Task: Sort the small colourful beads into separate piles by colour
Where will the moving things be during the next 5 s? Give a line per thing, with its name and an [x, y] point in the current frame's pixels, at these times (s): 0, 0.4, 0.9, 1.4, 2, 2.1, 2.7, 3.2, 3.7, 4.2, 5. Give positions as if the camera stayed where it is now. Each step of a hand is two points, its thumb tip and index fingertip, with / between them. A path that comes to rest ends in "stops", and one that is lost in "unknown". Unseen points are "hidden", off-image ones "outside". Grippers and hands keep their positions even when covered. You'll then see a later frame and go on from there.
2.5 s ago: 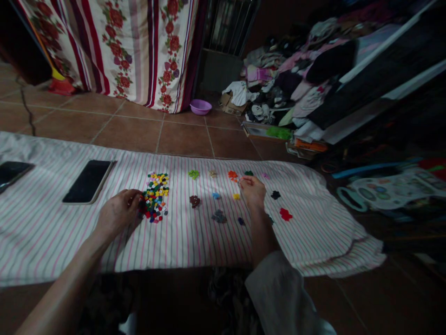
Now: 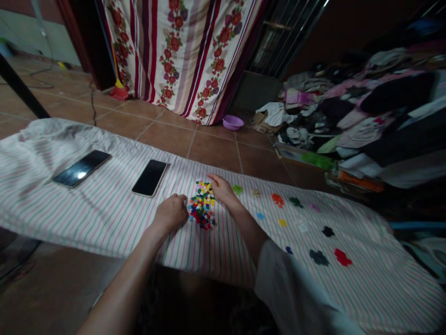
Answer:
left hand: [182, 204]/[184, 202] [185, 204]/[188, 203] [188, 201]/[187, 201] [184, 205]/[186, 199] [186, 207]/[186, 205] [190, 208]/[190, 203] [195, 212]/[192, 207] [200, 205]/[198, 200] [194, 202]/[196, 199] [189, 207]/[193, 206] [193, 208]/[197, 210]
right hand: [212, 181]/[204, 176] [196, 186]/[194, 183] [213, 197]/[206, 194] [214, 224]/[211, 209] [206, 232]/[205, 215] [205, 234]/[204, 214] [210, 231]/[210, 217] [220, 210]/[214, 209] [214, 210]/[208, 206] [201, 211]/[197, 208] [204, 210]/[196, 208]

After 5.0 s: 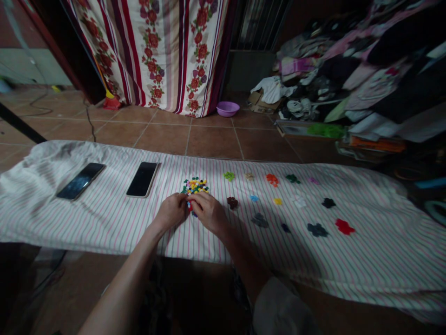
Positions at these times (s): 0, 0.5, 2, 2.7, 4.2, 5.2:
small red bead: [190, 198] [214, 187] [289, 186] [314, 194] [353, 229] hidden
left hand: [184, 201]/[189, 202] [184, 197]/[189, 199] [184, 195]/[183, 195] [181, 195]/[180, 194] [179, 194]/[180, 195] [175, 200]/[177, 199]
right hand: [194, 201]/[186, 201] [218, 189]/[210, 187] [289, 188]/[286, 182] [317, 197]/[310, 191] [364, 236]/[365, 225] [206, 201]/[199, 201]

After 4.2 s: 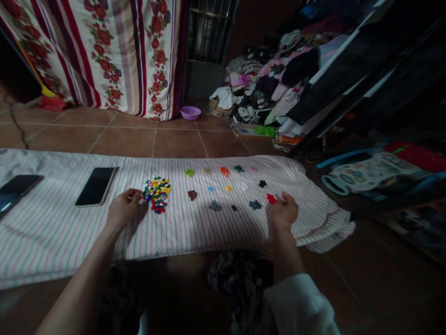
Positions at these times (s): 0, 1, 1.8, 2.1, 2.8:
small red bead: hidden [162, 193] [172, 194] [184, 192] [240, 185]
right hand: [279, 201]/[280, 194] [168, 197]/[161, 198] [172, 197]/[170, 195] [185, 196]/[181, 194] [240, 188]/[237, 185]

